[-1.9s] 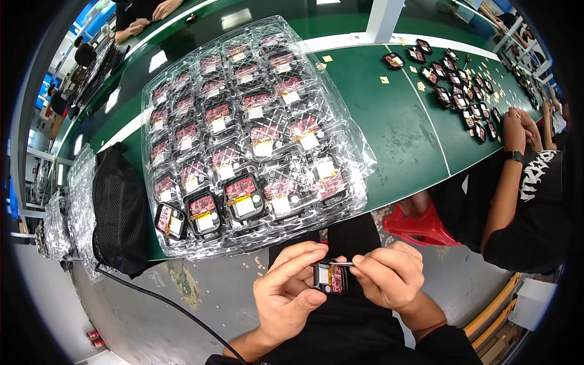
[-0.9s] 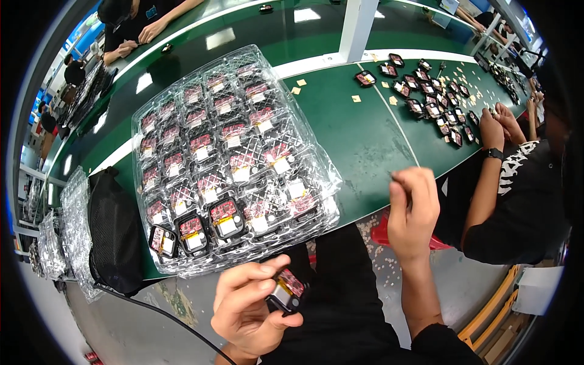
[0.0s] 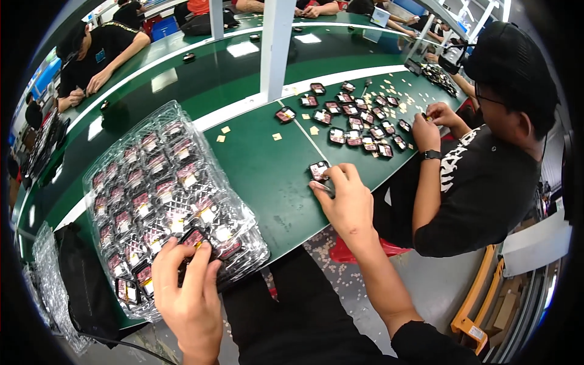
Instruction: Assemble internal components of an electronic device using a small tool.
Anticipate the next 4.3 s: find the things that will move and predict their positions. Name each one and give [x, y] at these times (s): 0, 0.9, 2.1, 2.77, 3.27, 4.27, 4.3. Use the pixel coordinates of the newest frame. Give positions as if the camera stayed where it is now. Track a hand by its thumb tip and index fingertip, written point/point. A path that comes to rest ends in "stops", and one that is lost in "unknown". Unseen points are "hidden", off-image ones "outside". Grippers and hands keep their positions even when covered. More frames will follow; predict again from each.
metal tweezers: [323, 188] [313, 207] [276, 301] [275, 293] [277, 294] [279, 289] [285, 274]
black smartwatch case with red circuit board: [320, 171] [303, 187] [249, 307] [254, 306] [255, 306] [258, 311] [257, 314]
left hand: [216, 267]/[204, 249] [217, 291]/[210, 285] [267, 337]/[240, 290] [277, 329]/[249, 287] [278, 328]/[251, 287] [284, 327]/[247, 294] [284, 329]/[245, 297]
right hand: [315, 186]/[328, 177] [306, 201]/[317, 190] [281, 302]/[281, 291] [283, 295]/[281, 285] [285, 294]/[284, 285] [292, 280]/[288, 273] [296, 273]/[292, 266]

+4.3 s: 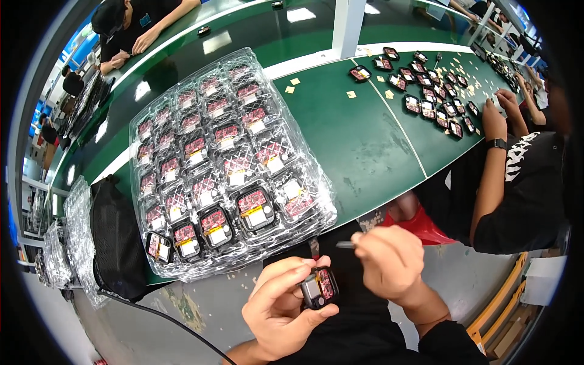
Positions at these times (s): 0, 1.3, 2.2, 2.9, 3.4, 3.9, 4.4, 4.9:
metal tweezers: [348, 245] [408, 162] [339, 259] [340, 263] [337, 262] [370, 245] [358, 247] [361, 241]
black smartwatch case with red circuit board: [318, 287] [294, 186] stops
black smartwatch case with red circuit board: hidden [392, 143] [323, 273] [324, 277] [324, 275] [220, 302] [151, 214] [150, 211]
left hand: [337, 306]/[305, 265] [321, 229]/[304, 182] [316, 305]/[306, 244] [324, 303]/[313, 248] [326, 300]/[311, 248] [256, 330]/[189, 281] [164, 224]/[154, 215] [169, 248]/[142, 220]
right hand: [359, 245]/[359, 236] [395, 159]/[405, 146] [348, 264]/[353, 250] [344, 269]/[350, 257] [347, 261]/[350, 256] [359, 252]/[370, 240] [352, 251]/[361, 238] [354, 244]/[361, 232]

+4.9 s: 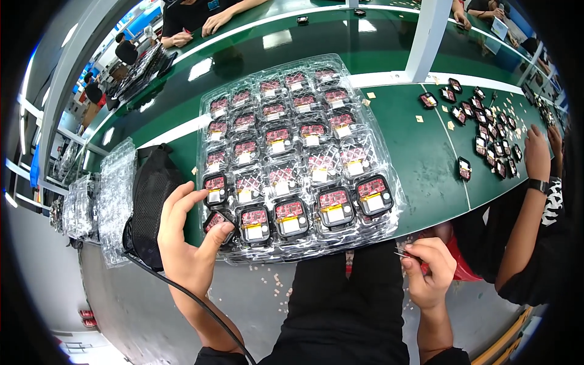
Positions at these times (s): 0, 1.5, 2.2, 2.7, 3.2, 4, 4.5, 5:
metal tweezers: [407, 255] [410, 310] [366, 274] [368, 278] [365, 276] hidden hidden hidden
black smartwatch case with red circuit board: [464, 169] [381, 287] [353, 276] [357, 279] [354, 278] [250, 292] [204, 152] [218, 151]
left hand: [224, 227]/[203, 194] [364, 319]/[348, 265] [345, 302]/[339, 261] [350, 302]/[347, 263] [348, 300]/[347, 262] [252, 333]/[208, 271] [211, 159]/[197, 149] [224, 163]/[219, 148]
right hand: [400, 257]/[409, 246] [367, 317]/[396, 285] [375, 282]/[378, 270] [376, 283]/[380, 274] [376, 281]/[378, 273] [468, 167]/[478, 152] [467, 155]/[474, 152] unknown

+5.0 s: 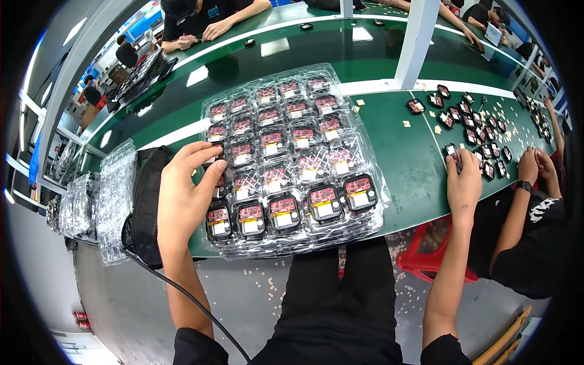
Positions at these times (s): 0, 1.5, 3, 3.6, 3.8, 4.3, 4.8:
metal tweezers: hidden [363, 271] [358, 271] [356, 271] [355, 273] [351, 273] [350, 275]
black smartwatch case with red circuit board: hidden [337, 273] [336, 278] [344, 282] [340, 281] [339, 282] [335, 284]
left hand: [220, 164]/[216, 151] [348, 296]/[327, 249] [352, 300]/[331, 261] [354, 306]/[336, 259] [351, 304]/[333, 258] [347, 304]/[332, 262] [340, 302]/[330, 257]

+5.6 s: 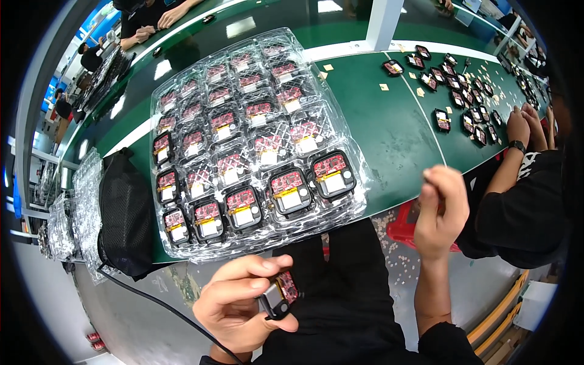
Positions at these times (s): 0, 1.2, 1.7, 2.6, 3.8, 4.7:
metal tweezers: hidden [434, 230] [378, 261] [355, 261] [359, 260] [385, 258]
black smartwatch case with red circuit board: [278, 295] [198, 173] stops
black smartwatch case with red circuit board: [442, 120] [403, 208] [341, 260] [342, 270] [347, 269] [338, 280]
left hand: [303, 327]/[262, 283] [345, 310]/[327, 268] [340, 288]/[330, 238] [350, 297]/[333, 250] [354, 292]/[338, 243] [328, 310]/[329, 253]
right hand: [425, 180]/[428, 173] [391, 228]/[420, 203] [351, 297]/[375, 249] [365, 264]/[362, 255] [369, 263]/[367, 254] [379, 260]/[385, 248]

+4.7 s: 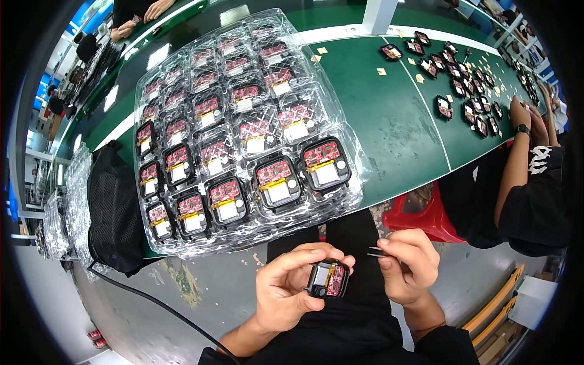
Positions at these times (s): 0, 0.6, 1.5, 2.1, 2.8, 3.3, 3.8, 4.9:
metal tweezers: [380, 253] [345, 259] [339, 256] [381, 243] [427, 160] [442, 117] [426, 266] [335, 258]
black smartwatch case with red circuit board: [328, 279] [329, 273] [327, 268] [320, 273] [207, 150] stops
black smartwatch case with red circuit board: [443, 107] [443, 107] [443, 107] [443, 107] [443, 107] [439, 110] [391, 257] [311, 274]
left hand: [319, 310]/[318, 248] [329, 301]/[318, 244] [329, 294]/[314, 241] [303, 274]/[310, 244] [191, 138]/[193, 117] [196, 142]/[196, 126] [371, 310]/[357, 241] [332, 292]/[316, 250]
right hand: [373, 254]/[380, 242] [359, 260]/[355, 253] [354, 261]/[351, 251] [379, 246]/[384, 235] [438, 118]/[446, 109] [437, 118]/[445, 111] [375, 281]/[408, 242] [356, 260]/[344, 259]

